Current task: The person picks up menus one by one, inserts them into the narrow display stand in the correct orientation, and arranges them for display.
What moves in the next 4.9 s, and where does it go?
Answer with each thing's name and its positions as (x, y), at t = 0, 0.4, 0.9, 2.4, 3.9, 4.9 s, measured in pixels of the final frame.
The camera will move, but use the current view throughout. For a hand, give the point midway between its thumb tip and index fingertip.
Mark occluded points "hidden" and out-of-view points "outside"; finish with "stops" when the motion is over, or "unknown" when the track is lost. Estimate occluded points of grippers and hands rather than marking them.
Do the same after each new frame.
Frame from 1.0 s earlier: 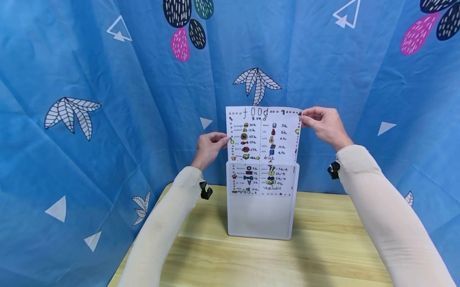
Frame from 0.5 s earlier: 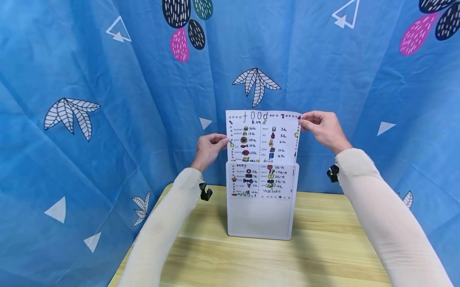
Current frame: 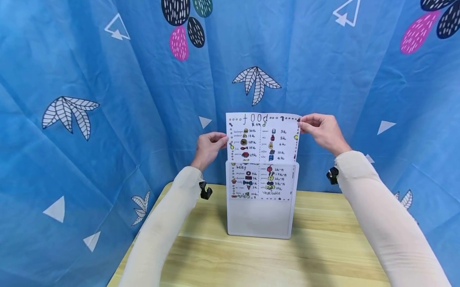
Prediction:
hand-drawn paper food menu: (262, 158) (262, 158) (263, 160) (262, 168) (262, 176) (262, 181)
left hand: (225, 137) (224, 125) (224, 117) (224, 127) (225, 135) (226, 141)
right hand: (297, 123) (297, 119) (298, 117) (296, 127) (295, 136) (294, 142)

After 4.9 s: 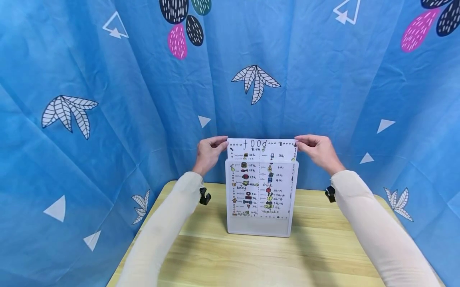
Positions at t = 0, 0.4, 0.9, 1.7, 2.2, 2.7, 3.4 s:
hand-drawn paper food menu: (261, 179) (261, 182) (261, 185) (261, 188) (261, 191) (261, 195) (261, 197)
left hand: (225, 140) (225, 143) (225, 145) (226, 149) (227, 152) (228, 157) (228, 159)
right hand: (293, 141) (293, 143) (292, 147) (292, 151) (292, 155) (290, 158) (291, 161)

